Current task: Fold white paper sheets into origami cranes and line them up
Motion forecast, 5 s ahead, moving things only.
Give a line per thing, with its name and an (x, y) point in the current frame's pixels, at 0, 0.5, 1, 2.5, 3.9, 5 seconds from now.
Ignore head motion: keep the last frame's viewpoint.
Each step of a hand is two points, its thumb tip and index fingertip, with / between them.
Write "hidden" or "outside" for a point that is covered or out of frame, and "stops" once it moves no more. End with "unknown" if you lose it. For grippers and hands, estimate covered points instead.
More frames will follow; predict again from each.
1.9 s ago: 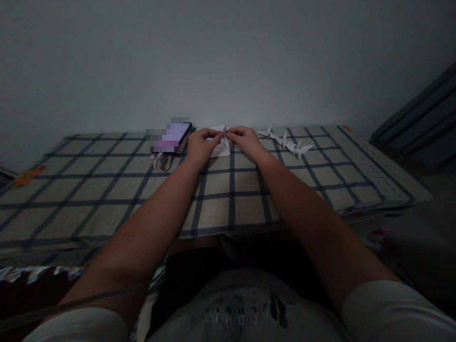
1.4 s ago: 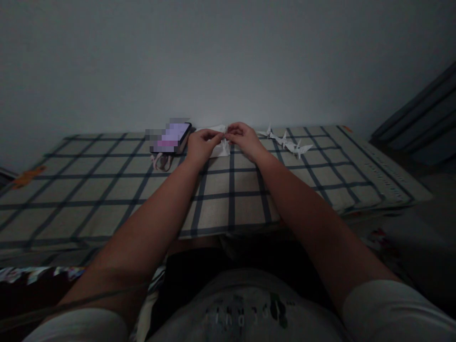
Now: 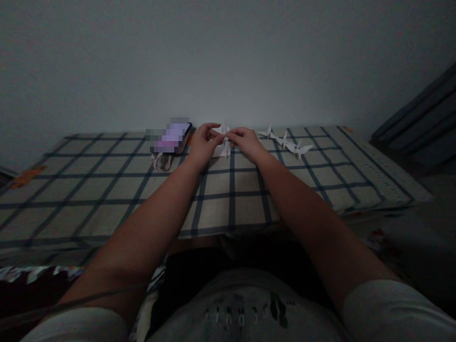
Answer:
left hand: (224, 138)/(219, 127) (224, 139)/(221, 130) (223, 139)/(221, 140) (222, 133)/(209, 117) (222, 133)/(219, 131) (221, 138)/(222, 133)

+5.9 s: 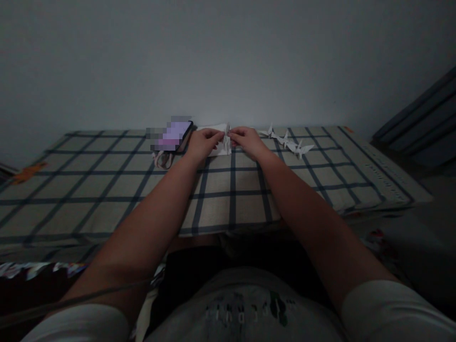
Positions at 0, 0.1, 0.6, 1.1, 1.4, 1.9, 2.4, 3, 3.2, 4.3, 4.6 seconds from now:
left hand: (224, 133)/(222, 137) (226, 134)/(223, 135) (227, 136)/(224, 136) (226, 136)/(223, 137) (225, 136)/(222, 137) (223, 135)/(220, 137) (225, 138)/(220, 124) (227, 139)/(224, 127) (224, 134)/(218, 121) (226, 133)/(224, 137) (226, 133)/(223, 138)
right hand: (226, 135)/(226, 137) (226, 135)/(227, 137) (227, 135)/(227, 137) (227, 136)/(226, 139) (227, 136)/(225, 138) (225, 133)/(227, 136) (227, 137)/(227, 127) (226, 135)/(226, 135) (227, 131)/(227, 132) (224, 133)/(226, 122) (226, 133)/(227, 127)

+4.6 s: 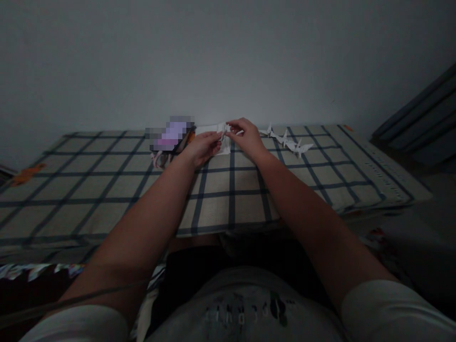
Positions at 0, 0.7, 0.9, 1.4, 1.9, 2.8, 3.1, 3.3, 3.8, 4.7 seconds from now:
left hand: (224, 132)/(221, 137) (224, 134)/(221, 138) (223, 132)/(222, 134) (223, 129)/(220, 132) (225, 131)/(220, 132) (225, 131)/(218, 131) (225, 131)/(218, 132) (225, 132)/(219, 132) (222, 133)/(219, 126) (220, 131)/(217, 134)

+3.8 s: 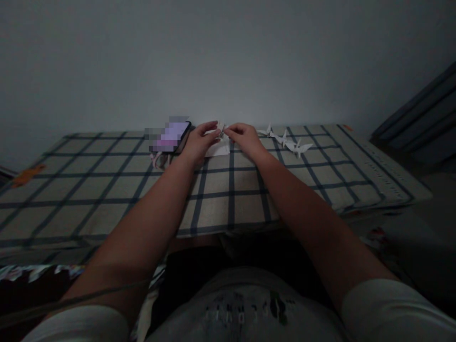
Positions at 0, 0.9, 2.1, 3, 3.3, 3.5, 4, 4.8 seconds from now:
white origami crane: (221, 131) (223, 134) (224, 130) (224, 131) (222, 129) (221, 129) (219, 131) (226, 120)
left hand: (222, 133)/(218, 126) (219, 131)/(217, 134) (218, 126)/(216, 129) (213, 126)/(211, 127) (212, 125)/(210, 127) (212, 125)/(211, 127) (207, 128)/(206, 129) (201, 128)/(204, 128)
right hand: (223, 130)/(225, 134) (226, 132)/(230, 133) (228, 124)/(231, 125) (230, 125)/(230, 123) (230, 123)/(230, 122) (230, 121)/(232, 123) (231, 130)/(233, 125) (240, 124)/(240, 120)

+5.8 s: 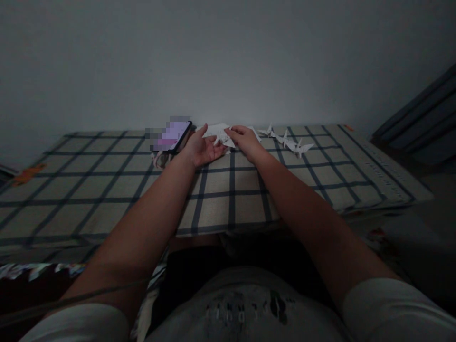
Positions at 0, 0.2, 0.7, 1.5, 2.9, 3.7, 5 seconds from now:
white origami crane: (224, 138) (229, 135) (230, 133) (273, 140) stops
white printed paper sheet: (215, 136) (215, 136) (215, 136) (215, 136) (214, 124) (210, 121) (204, 113)
left hand: (206, 125)/(220, 132) (206, 125)/(221, 134) (220, 135)/(220, 135) (271, 140)/(271, 140) (207, 132)/(205, 128) (209, 132)/(210, 129) (199, 120)/(209, 120)
right hand: (225, 129)/(227, 135) (232, 122)/(233, 131) (233, 121)/(234, 130) (275, 134)/(272, 137) (210, 152)/(214, 145) (219, 148)/(214, 138) (213, 150)/(213, 141)

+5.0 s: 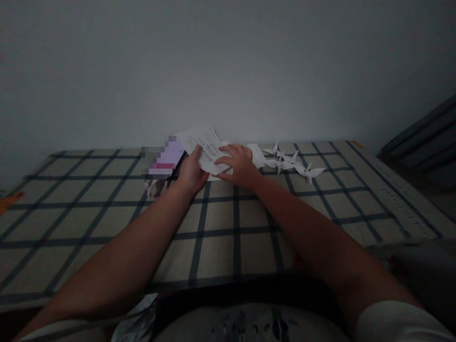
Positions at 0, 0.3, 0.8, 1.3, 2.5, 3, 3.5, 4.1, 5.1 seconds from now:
white printed paper sheet: (208, 149) (212, 142) (215, 147) (215, 146) (215, 146) (219, 146) (219, 147) (218, 145) (214, 145)
left hand: (201, 143)/(211, 141) (212, 146)/(218, 144) (219, 155)/(218, 149) (218, 154)/(217, 150) (210, 147)/(214, 146) (201, 143)/(211, 144) (200, 140)/(208, 142) (198, 142)/(206, 142) (212, 148)/(212, 153)
right hand: (216, 175)/(216, 164) (225, 153)/(231, 164) (227, 150)/(228, 153) (227, 150)/(229, 154) (228, 149)/(230, 152) (231, 145)/(233, 150) (231, 145)/(234, 151) (230, 146)/(232, 151) (229, 146)/(228, 151)

